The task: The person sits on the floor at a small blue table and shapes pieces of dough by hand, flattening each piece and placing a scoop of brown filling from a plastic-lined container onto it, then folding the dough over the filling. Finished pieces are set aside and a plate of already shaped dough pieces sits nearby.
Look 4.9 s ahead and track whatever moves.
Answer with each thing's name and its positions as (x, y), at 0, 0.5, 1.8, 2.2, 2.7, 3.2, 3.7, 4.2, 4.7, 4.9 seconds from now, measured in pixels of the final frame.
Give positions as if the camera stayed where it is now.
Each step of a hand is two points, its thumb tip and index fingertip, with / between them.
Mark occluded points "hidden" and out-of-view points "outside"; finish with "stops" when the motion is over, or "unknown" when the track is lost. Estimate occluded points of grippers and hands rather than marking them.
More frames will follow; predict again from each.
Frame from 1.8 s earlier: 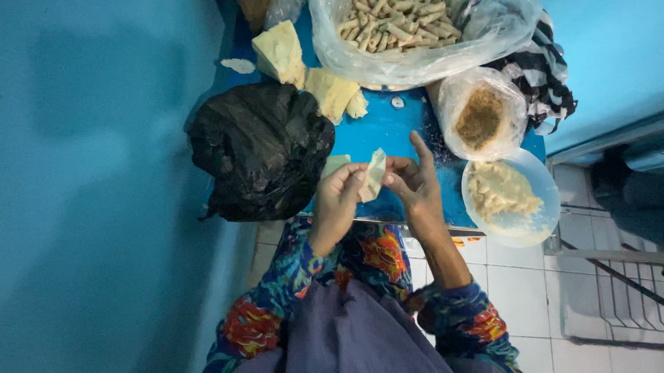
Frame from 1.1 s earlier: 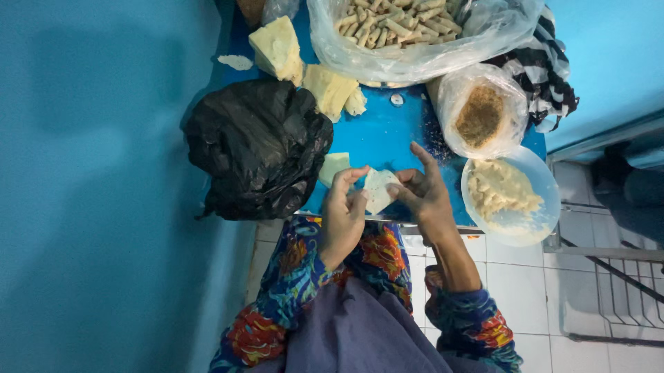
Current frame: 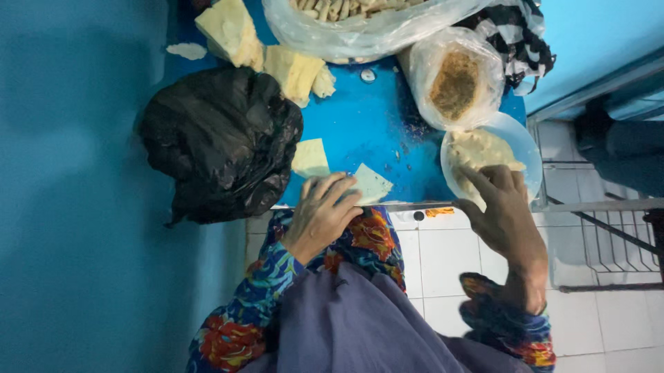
left hand: (360, 211)/(359, 194) (357, 211)/(355, 199) (351, 210)/(348, 198) (350, 211)/(349, 199) (349, 211)/(346, 201) (348, 210)/(346, 202) (345, 207)/(343, 203) (340, 212)/(345, 204) (347, 212)/(351, 197) (354, 211)/(353, 199)
right hand: (456, 205)/(461, 169) (459, 211)/(469, 182) (401, 189)/(373, 172) (437, 72)/(441, 60) (431, 76)/(449, 46) (440, 78)/(465, 46) (365, 198)/(359, 185) (380, 188)/(376, 168) (379, 193)/(372, 162) (375, 192)/(368, 168)

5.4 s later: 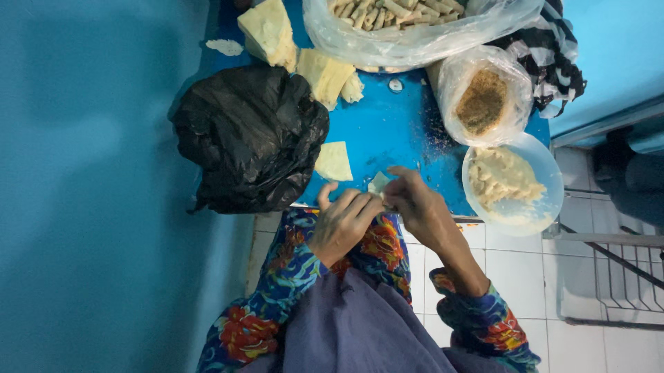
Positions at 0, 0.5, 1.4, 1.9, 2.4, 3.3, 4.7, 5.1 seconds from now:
stack of pale dough wrappers: (333, 162) (333, 162) (333, 162) (333, 162) (341, 166) (394, 189) (336, 169) (334, 161)
thin pale dough wrapper: hidden hidden hidden hidden hidden hidden (441, 171) (394, 192)
left hand: (380, 208)/(379, 200) (373, 201)/(377, 193) (372, 191)/(372, 184) (379, 195)/(374, 161) (339, 158)/(337, 150) (372, 181)/(370, 159) (330, 166)/(323, 153) (376, 217)/(381, 203)
right hand: (392, 198)/(391, 169) (388, 194)/(383, 150) (392, 190)/(388, 152) (391, 204)/(388, 162) (436, 109)/(461, 54) (412, 175)/(428, 127) (444, 177)/(465, 147) (430, 211)/(436, 176)

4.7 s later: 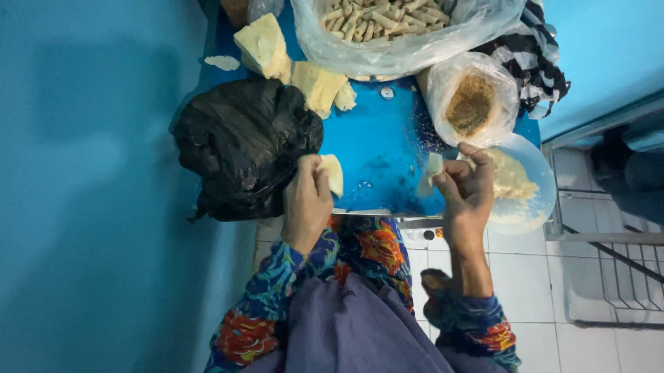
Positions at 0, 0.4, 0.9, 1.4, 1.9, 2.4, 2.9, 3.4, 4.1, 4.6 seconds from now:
thin pale dough wrapper: (431, 173) (386, 195) (379, 198) stops
left hand: (324, 171)/(317, 159) (369, 219)/(374, 206) (377, 208)/(376, 196) (366, 218)/(367, 212) (361, 213)/(362, 209) (362, 214)/(361, 210) (361, 212)/(362, 208) (362, 213)/(362, 207) (361, 214)/(361, 209) (354, 214)/(360, 209)
right hand: (434, 178)/(453, 149) (421, 212)/(426, 178) (479, 234)/(477, 203) (433, 220)/(409, 195) (400, 201)/(378, 179) (394, 201)/(375, 180) (478, 128)/(463, 109) (449, 93)/(459, 73) (379, 190)/(387, 173) (394, 209)/(384, 185)

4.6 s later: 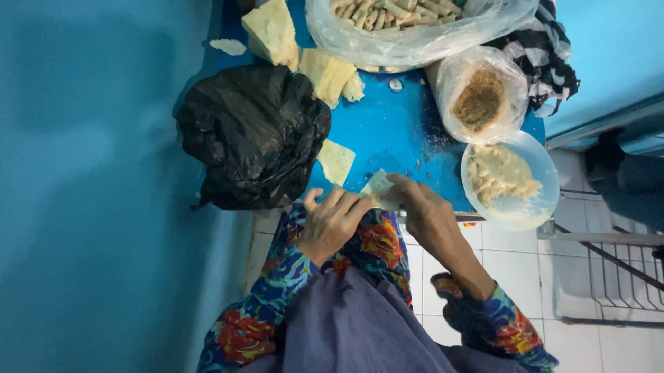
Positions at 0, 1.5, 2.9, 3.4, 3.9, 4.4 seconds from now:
left hand: (362, 206)/(368, 200) (374, 212)/(369, 193) stops
right hand: (403, 202)/(394, 177) (467, 118)/(477, 90) (413, 195)/(409, 172) (394, 210)/(399, 173) (401, 197)/(412, 171) (408, 195)/(405, 165)

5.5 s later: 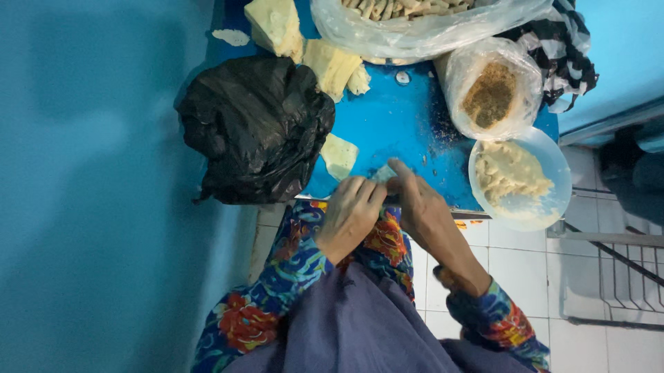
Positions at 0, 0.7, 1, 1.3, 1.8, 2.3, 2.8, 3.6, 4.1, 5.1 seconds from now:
stack of pale dough wrappers: (338, 155) (338, 155) (338, 155) (338, 155) (346, 163) (366, 205) (394, 180) (380, 162) (344, 146) (343, 150)
thin pale dough wrapper: (385, 176) (385, 174) (384, 174) (384, 175) (385, 158) hidden hidden hidden hidden hidden
thin pale dough wrapper: hidden hidden hidden hidden hidden hidden hidden hidden (437, 152) (388, 184)
left hand: (377, 199)/(381, 185) (373, 190)/(377, 181) (377, 185)/(381, 173) (372, 198)/(374, 176) (344, 150)/(343, 139) (360, 177)/(360, 162) (367, 157)/(380, 153) (385, 169)/(388, 149) (340, 157)/(335, 126) (377, 205)/(379, 193)
right hand: (401, 195)/(393, 160) (398, 194)/(394, 159) (395, 189)/(395, 147) (401, 204)/(393, 168) (385, 158)/(395, 117) (372, 195)/(385, 135) (405, 168)/(413, 119) (389, 174)/(419, 141) (442, 168)/(470, 128) (492, 228)/(495, 199)

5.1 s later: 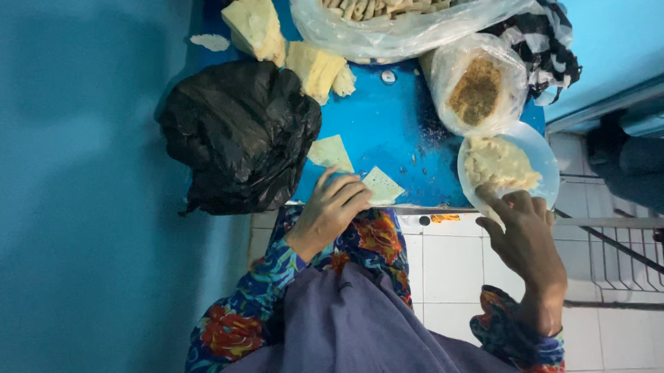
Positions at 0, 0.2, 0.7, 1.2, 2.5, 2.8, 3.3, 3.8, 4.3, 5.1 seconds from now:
left hand: (367, 207)/(368, 196) (367, 209)/(368, 197) (366, 208)/(367, 199) (366, 207)/(368, 196) (363, 208)/(360, 202) (356, 205)/(363, 200) (367, 209)/(369, 196) (370, 210)/(370, 195) (366, 201)/(371, 193) (369, 184)/(368, 185)
right hand: (481, 225)/(483, 195) (479, 224)/(489, 197) (394, 192)/(370, 163) (392, 196)/(377, 173) (383, 184)/(385, 169) (382, 204)/(372, 188) (402, 190)/(402, 167) (399, 191)/(398, 165) (388, 202)/(381, 170) (383, 187)/(381, 147)

